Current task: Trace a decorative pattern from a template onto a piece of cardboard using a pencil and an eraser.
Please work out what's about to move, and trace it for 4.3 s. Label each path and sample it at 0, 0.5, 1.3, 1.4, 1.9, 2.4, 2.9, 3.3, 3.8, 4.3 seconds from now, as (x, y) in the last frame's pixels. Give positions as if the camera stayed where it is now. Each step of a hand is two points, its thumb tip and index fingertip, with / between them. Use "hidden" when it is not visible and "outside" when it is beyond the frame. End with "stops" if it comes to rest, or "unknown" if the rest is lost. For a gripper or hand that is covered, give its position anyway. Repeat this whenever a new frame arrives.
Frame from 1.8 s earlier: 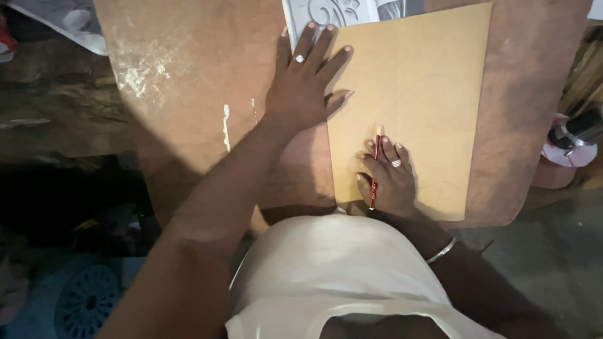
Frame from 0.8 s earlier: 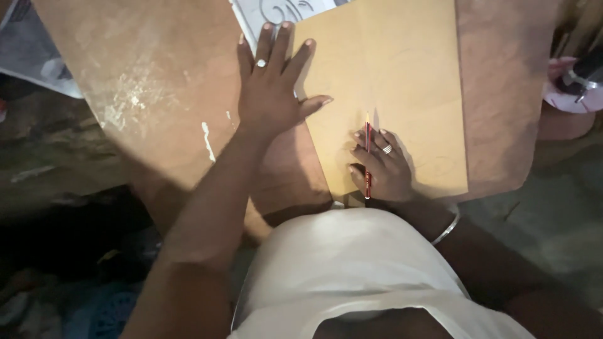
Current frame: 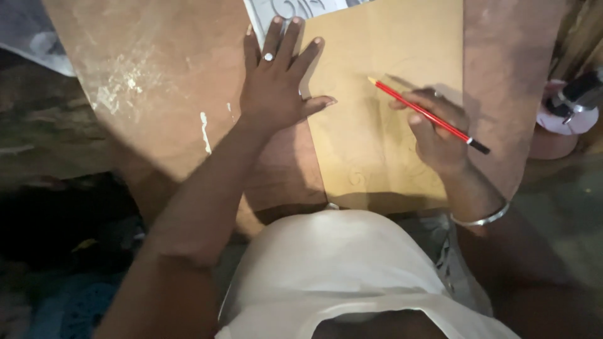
red pencil with black end: (429, 115) (412, 55) (403, 61) (403, 61) (405, 60) (408, 64) (414, 69) (416, 77) (418, 85) (426, 88)
right hand: (413, 115)/(408, 96) (369, 63)/(366, 57) (360, 63)/(360, 62) (360, 62)/(360, 61) (361, 62)/(361, 62) (367, 65)/(364, 64) (370, 72)/(368, 68) (374, 80)/(370, 78) (375, 92)/(374, 91) (386, 96)/(381, 95)

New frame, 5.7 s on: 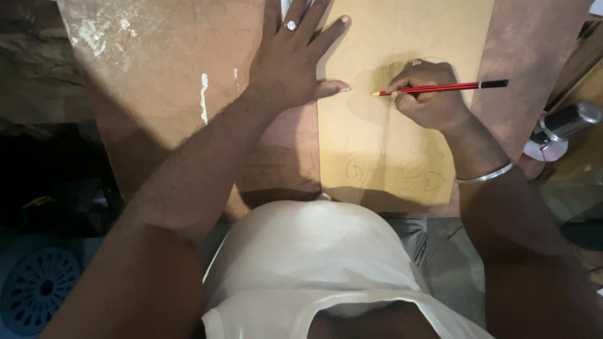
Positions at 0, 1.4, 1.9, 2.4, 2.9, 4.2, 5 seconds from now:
red pencil with black end: (439, 89) (430, 80) (427, 71) (429, 67) (428, 65) (432, 78) (433, 88)
right hand: (397, 92)/(394, 90) (388, 74)/(385, 70) (386, 63)/(385, 59) (387, 58)/(384, 55) (386, 56)/(384, 54) (389, 76)/(387, 73) (389, 89)/(387, 87)

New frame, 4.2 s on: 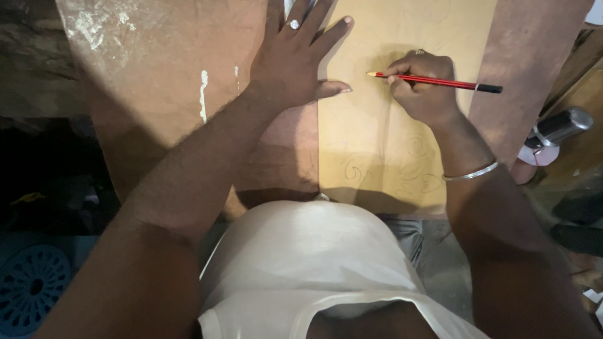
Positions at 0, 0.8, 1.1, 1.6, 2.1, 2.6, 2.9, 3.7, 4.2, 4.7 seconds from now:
red pencil with black end: (434, 81) (435, 91) (440, 92) (448, 91) (447, 92) (439, 94) (436, 94) (430, 89) (426, 131) (312, 193)
right hand: (392, 77)/(390, 74) (392, 91)/(390, 88) (397, 94)/(393, 91) (403, 91)/(400, 89) (400, 93)/(398, 91) (394, 94)/(393, 90) (390, 94)/(391, 89) (390, 78)/(389, 74) (366, 141)/(365, 135) (333, 192)/(321, 184)

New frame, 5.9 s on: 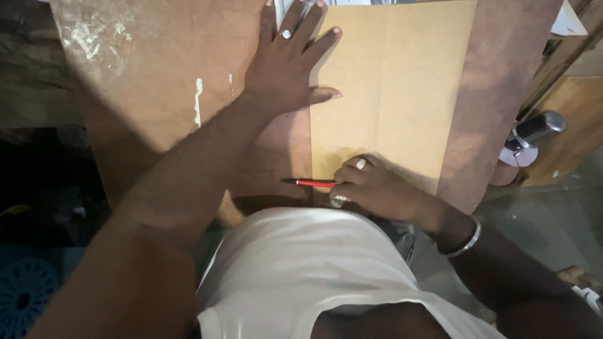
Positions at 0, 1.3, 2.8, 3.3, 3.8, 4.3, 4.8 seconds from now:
small white patterned eraser: (337, 201) (372, 98) (366, 72) (367, 64) (366, 79) (366, 92) (377, 85)
right hand: (346, 207)/(335, 197) (378, 99)/(377, 90) (364, 81)/(367, 60) (365, 74)/(366, 52) (365, 86)/(365, 68) (370, 100)/(364, 83) (379, 91)/(373, 77)

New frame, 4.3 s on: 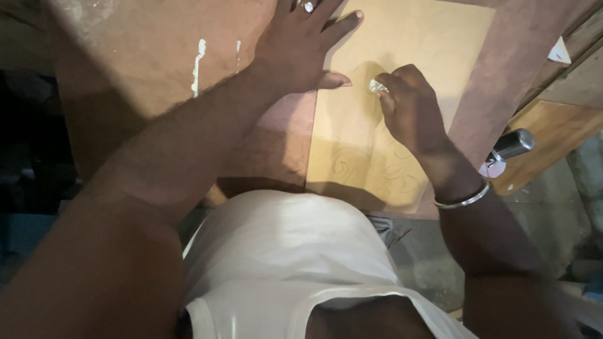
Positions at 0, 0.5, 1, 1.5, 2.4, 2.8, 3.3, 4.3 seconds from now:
small white patterned eraser: (379, 87) (393, 82) (384, 92) (379, 93) (379, 80) (377, 89) (380, 77) (393, 113)
right hand: (382, 95)/(379, 78) (393, 88)/(391, 72) (382, 96)/(382, 81) (377, 96)/(377, 82) (374, 84)/(380, 69) (371, 92)/(375, 79) (376, 82)/(381, 67) (387, 117)/(391, 107)

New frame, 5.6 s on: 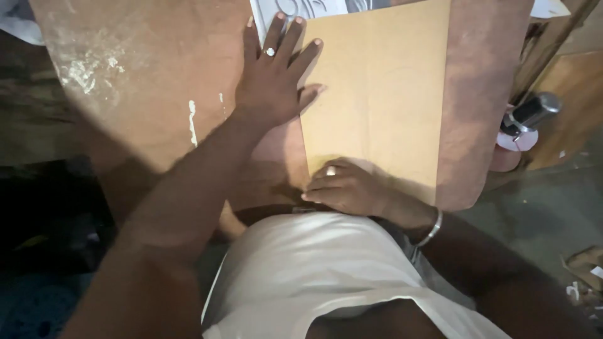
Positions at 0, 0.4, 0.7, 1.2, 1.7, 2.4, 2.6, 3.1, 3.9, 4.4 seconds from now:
red pencil with black end: hidden hidden hidden hidden hidden (369, 213) (377, 213) (450, 139) (414, 105) (410, 107)
left hand: (320, 89)/(315, 41) (328, 96)/(315, 37) (328, 84)/(313, 32) (327, 76)/(309, 21) (327, 74)/(311, 18) (324, 78)/(310, 22) (322, 80)/(309, 25) (322, 81)/(305, 28) stops
right hand: (320, 206)/(306, 198) (340, 215)/(336, 207) (332, 213)/(332, 206) (337, 215)/(347, 210) (327, 222)/(324, 214) (379, 223)/(363, 216) (404, 216)/(396, 206) (403, 156)/(401, 150) (372, 95)/(375, 92) (372, 95)/(374, 93)

